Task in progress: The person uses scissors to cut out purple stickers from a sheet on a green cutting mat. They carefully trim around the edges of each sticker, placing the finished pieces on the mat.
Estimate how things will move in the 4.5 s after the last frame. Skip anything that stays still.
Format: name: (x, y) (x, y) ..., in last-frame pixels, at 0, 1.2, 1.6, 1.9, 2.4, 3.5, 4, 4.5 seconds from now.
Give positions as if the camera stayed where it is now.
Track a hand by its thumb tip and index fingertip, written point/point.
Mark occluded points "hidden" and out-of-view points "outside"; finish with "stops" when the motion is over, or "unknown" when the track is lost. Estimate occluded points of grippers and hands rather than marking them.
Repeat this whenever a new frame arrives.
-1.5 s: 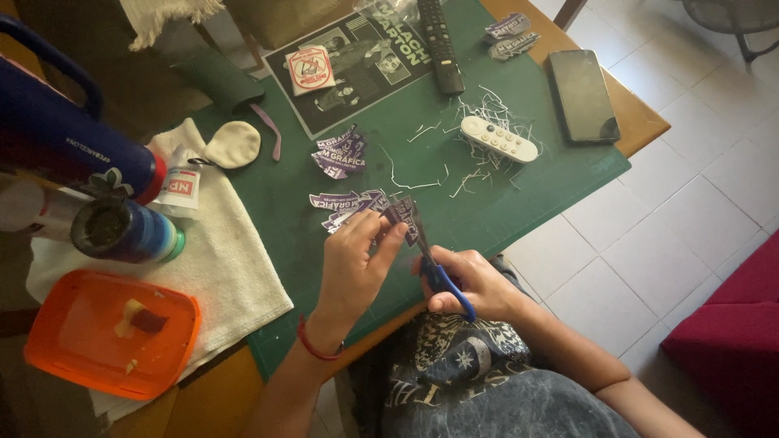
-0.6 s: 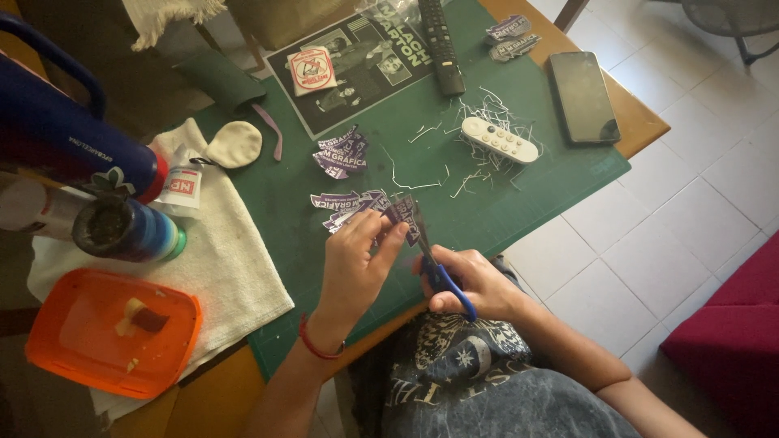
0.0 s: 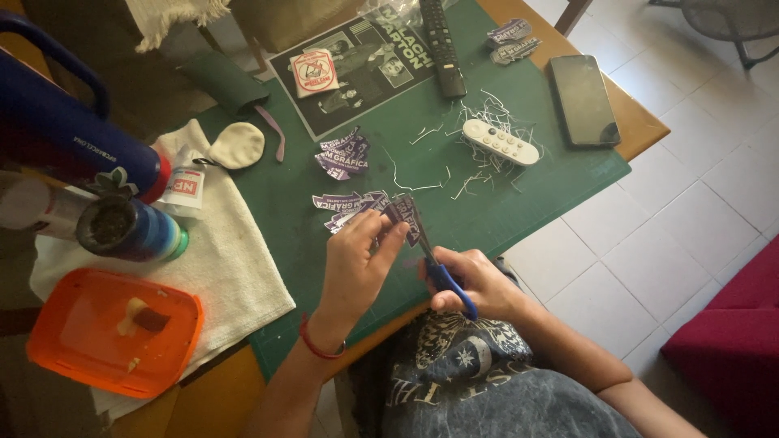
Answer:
purple lettered sticker: (405, 218) (417, 220) (427, 217) (428, 217) (430, 218) (421, 229) (418, 227) (417, 220)
left hand: (404, 224)/(395, 245) (415, 234)/(413, 244) (414, 229)/(411, 243) (413, 230)/(409, 243) (416, 232)/(411, 244) (430, 243)/(426, 264) (430, 242)/(427, 263) (428, 243)/(419, 254)
right hand: (427, 306)/(428, 286) (430, 310)/(427, 286) (430, 315)/(428, 292) (430, 317)/(429, 294) (429, 316)/(428, 292) (449, 315)/(434, 288) stops

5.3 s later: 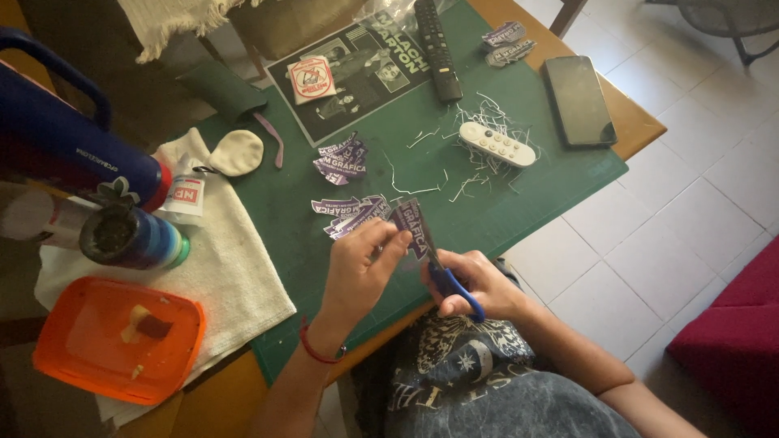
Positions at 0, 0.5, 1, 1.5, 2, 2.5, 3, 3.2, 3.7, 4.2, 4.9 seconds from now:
purple lettered sticker: (413, 227) (412, 229) (413, 228) (420, 232) (419, 230) (418, 229) (415, 227) (414, 227) (414, 236) (427, 243) (423, 241)
left hand: (408, 233)/(404, 253) (408, 233)/(408, 250) (409, 233)/(409, 248) (420, 238)/(414, 260) (420, 238)/(413, 262) (417, 237)/(412, 260) (414, 235)/(410, 260) (417, 236)/(411, 259) (410, 236)/(407, 257) (422, 240)/(417, 266) (417, 237)/(413, 263)

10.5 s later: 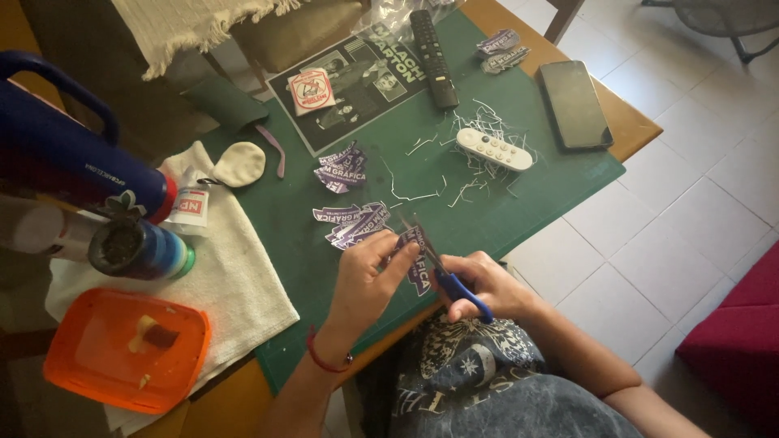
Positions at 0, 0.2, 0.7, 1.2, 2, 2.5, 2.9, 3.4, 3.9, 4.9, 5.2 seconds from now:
purple lettered sticker: (415, 259) (424, 258) (423, 258) (426, 261) (426, 264) (428, 265) (426, 265) (431, 265) (410, 254) (387, 243) (393, 246)
left hand: (417, 244)/(403, 273) (420, 246)/(408, 272) (419, 244)/(413, 272) (423, 246)/(413, 274) (424, 250)/(416, 275) (424, 250)/(420, 277) (422, 252)/(419, 278) (427, 251)/(421, 275) (415, 243)/(417, 258) (413, 234)/(411, 256) (413, 236)/(410, 259)
right hand: (445, 322)/(439, 299) (447, 325)/(433, 298) (443, 322)/(435, 298) (445, 320)/(432, 293) (442, 317)/(436, 292) (443, 318)/(435, 290) (443, 314)/(436, 290) (442, 314)/(434, 290) (444, 310)/(435, 287) (421, 318)/(425, 291) (425, 315)/(424, 290)

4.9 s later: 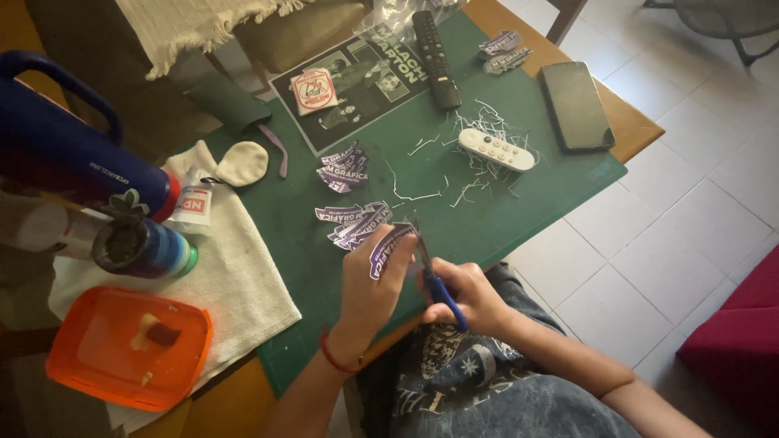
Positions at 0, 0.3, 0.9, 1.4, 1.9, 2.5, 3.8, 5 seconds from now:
purple lettered sticker: (388, 246) (395, 248) (399, 249) (394, 249) (392, 248) (397, 250) (394, 233) (402, 237)
right hand: (422, 321)/(426, 294) (426, 317)/(425, 293) (425, 324)/(417, 293) (438, 321)/(425, 294) stops

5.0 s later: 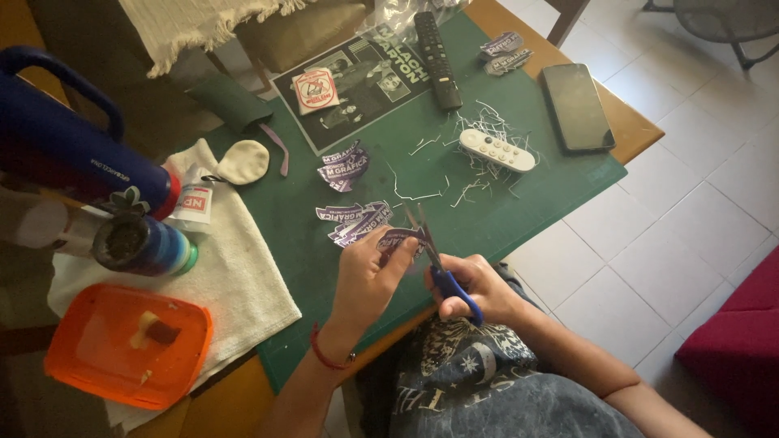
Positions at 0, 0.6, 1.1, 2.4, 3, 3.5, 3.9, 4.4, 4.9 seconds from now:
blue-handled scissors: (441, 273) (440, 270) (441, 262) (440, 257) (431, 270) (429, 271) (430, 273) (431, 271) (435, 268)
purple lettered sticker: (402, 236) (402, 235) (399, 221) (394, 211) (404, 221) stops
left hand: (413, 236)/(409, 264) (415, 237)/(411, 264) (407, 236)/(412, 258) (385, 229)/(386, 237) (393, 236)/(392, 248) (394, 239)/(393, 252) (396, 239)/(391, 250) (399, 240)/(391, 252) (411, 245)/(404, 258)
right hand: (436, 316)/(432, 294) (432, 308)/(433, 289) (430, 295)/(436, 282) (428, 292)/(438, 277) (423, 313)/(433, 287) (422, 314)/(430, 290) (424, 315)/(432, 294) (427, 314)/(432, 292) (433, 307)/(430, 290)

